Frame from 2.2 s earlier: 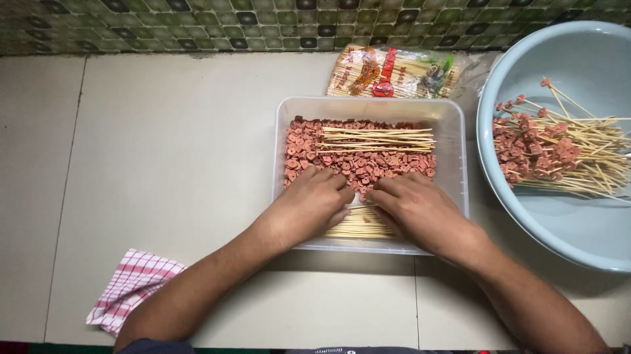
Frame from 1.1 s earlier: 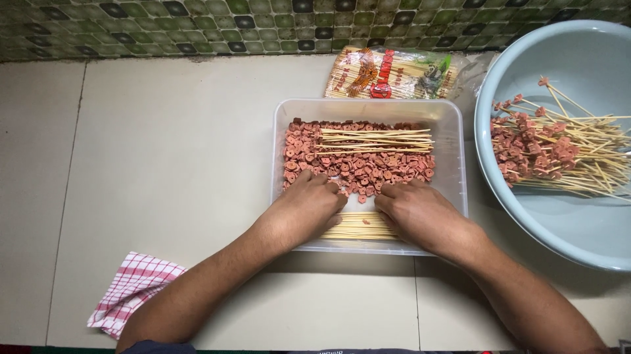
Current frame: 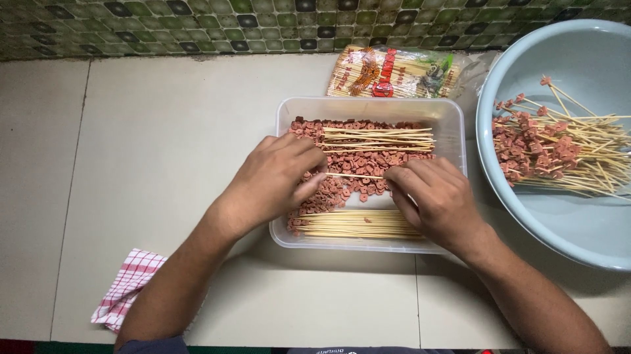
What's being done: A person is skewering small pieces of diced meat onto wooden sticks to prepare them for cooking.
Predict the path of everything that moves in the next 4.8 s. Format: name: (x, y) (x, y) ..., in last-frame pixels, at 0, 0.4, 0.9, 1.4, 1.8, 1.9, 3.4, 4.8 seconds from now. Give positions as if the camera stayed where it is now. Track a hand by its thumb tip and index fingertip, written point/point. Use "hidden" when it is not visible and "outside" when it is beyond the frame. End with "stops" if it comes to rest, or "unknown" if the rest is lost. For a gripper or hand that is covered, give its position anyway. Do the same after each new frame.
wooden skewer: (385, 178) (420, 185) (429, 187) stops
left hand: (320, 176)/(322, 162) (341, 191)/(344, 172) (320, 187)/(327, 180) (340, 189)/(342, 174) (343, 180)/(342, 174) (338, 182)/(340, 175) (339, 173)/(342, 166) (345, 182)/(348, 176)

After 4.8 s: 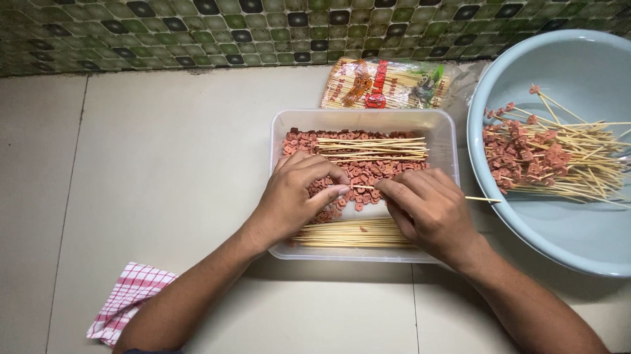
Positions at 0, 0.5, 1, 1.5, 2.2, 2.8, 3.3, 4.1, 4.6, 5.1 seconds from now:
wooden skewer: (426, 193) (384, 167) (368, 163) (367, 162) hidden hidden hidden hidden hidden hidden
small pink meat slice: (350, 186) (318, 165) hidden hidden hidden hidden hidden hidden hidden hidden
left hand: (343, 192)/(346, 186) (307, 170)/(313, 162) (302, 159)/(302, 153) (298, 155)/(299, 153) (300, 154)/(300, 145) (343, 220)/(344, 206) (335, 222)/(336, 207) (328, 228)/(330, 214) (329, 227)/(330, 216) (343, 201)/(341, 192)
right hand: (386, 192)/(381, 187) (404, 171)/(398, 169) (385, 182)/(372, 165) (385, 189)/(367, 163) (387, 183)/(372, 155) (374, 204)/(364, 192) (381, 220)/(374, 215) (382, 224)/(379, 217) (384, 222)/(378, 214) (378, 199)/(375, 202)

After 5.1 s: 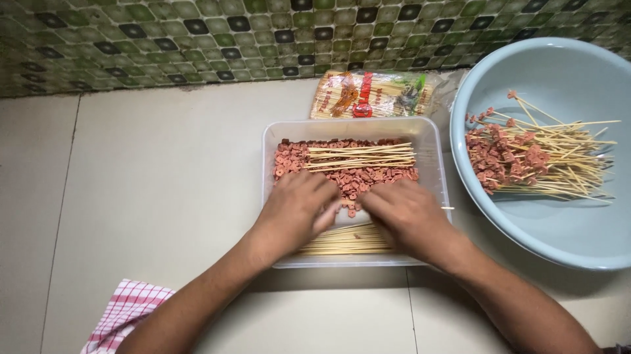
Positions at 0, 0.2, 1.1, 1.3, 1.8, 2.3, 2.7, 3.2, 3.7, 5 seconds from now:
wooden skewer: (386, 205) (403, 189) (425, 209) (427, 208) (425, 211) (423, 209) (417, 208) (414, 208) (414, 209) (360, 167)
small pink meat slice: hidden hidden hidden hidden hidden hidden (340, 189) (343, 196) (348, 200) hidden
left hand: (334, 208)/(333, 199) (329, 185)/(330, 177) (325, 224)/(328, 211) (326, 223)/(328, 213) (325, 227)/(328, 216) (330, 226)/(330, 215) (332, 198)/(344, 183) (337, 204)/(346, 190) (341, 210)/(346, 192) (293, 159)/(295, 155)
right hand: (369, 205)/(366, 208) (383, 189)/(379, 186) (374, 199)/(367, 194) (375, 200)/(369, 197) (372, 202)/(366, 200) (374, 197)/(365, 194) (376, 198)/(368, 194) (372, 202)/(365, 198) (371, 203)/(360, 198) (388, 179)/(383, 174)

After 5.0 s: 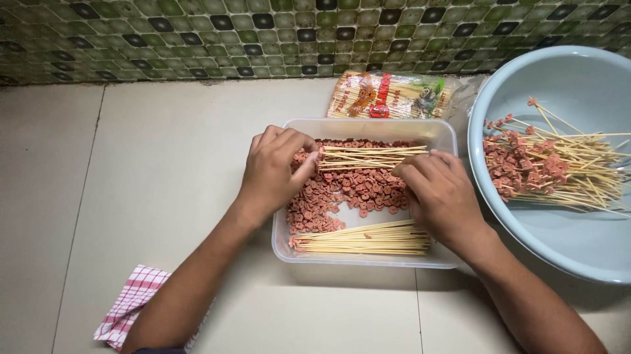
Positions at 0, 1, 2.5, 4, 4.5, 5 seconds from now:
left hand: (311, 155)/(314, 151) (310, 159)/(312, 156) (311, 167)/(321, 170) (346, 195)/(353, 189) (307, 198)/(309, 185) (316, 206)/(339, 190)
right hand: (404, 178)/(399, 173) (401, 187)/(388, 164) (397, 193)/(394, 168) (405, 190)/(395, 184) (404, 186)/(395, 185) (397, 198)/(392, 196)

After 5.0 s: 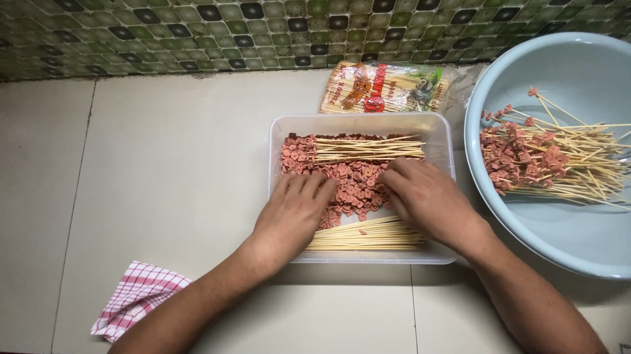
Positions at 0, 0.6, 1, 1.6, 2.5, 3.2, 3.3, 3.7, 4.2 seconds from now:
wooden skewer: hidden hidden hidden (367, 217) (414, 197) (419, 196) stops
left hand: (310, 201)/(333, 184) (331, 238)/(331, 224) (324, 235)/(328, 221) (334, 226)/(333, 217) (326, 207)/(332, 185) (336, 197)/(338, 182) (337, 197)/(339, 179) (338, 195)/(339, 179) (343, 196)/(343, 182)
right hand: (392, 191)/(387, 188) (383, 224)/(379, 217) (389, 228)/(384, 224) (391, 218)/(384, 215) (389, 199)/(384, 196) (391, 196)/(390, 197) (394, 194)/(390, 195) (397, 196)/(392, 194) (391, 201)/(385, 196)

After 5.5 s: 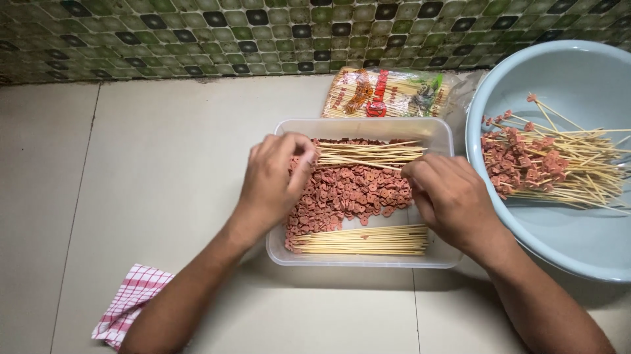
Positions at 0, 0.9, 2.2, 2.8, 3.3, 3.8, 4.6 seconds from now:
left hand: (306, 154)/(311, 152) (300, 156)/(304, 156) (340, 227)/(340, 215) (339, 232)/(339, 219) (336, 239)/(337, 224) (336, 241)/(335, 226) (345, 207)/(344, 198)
right hand: (407, 178)/(405, 177) (396, 186)/(387, 162) (380, 229)/(377, 222) (385, 233)/(380, 226) (385, 234)/(381, 229) (388, 234)/(383, 230) (383, 208)/(382, 207)

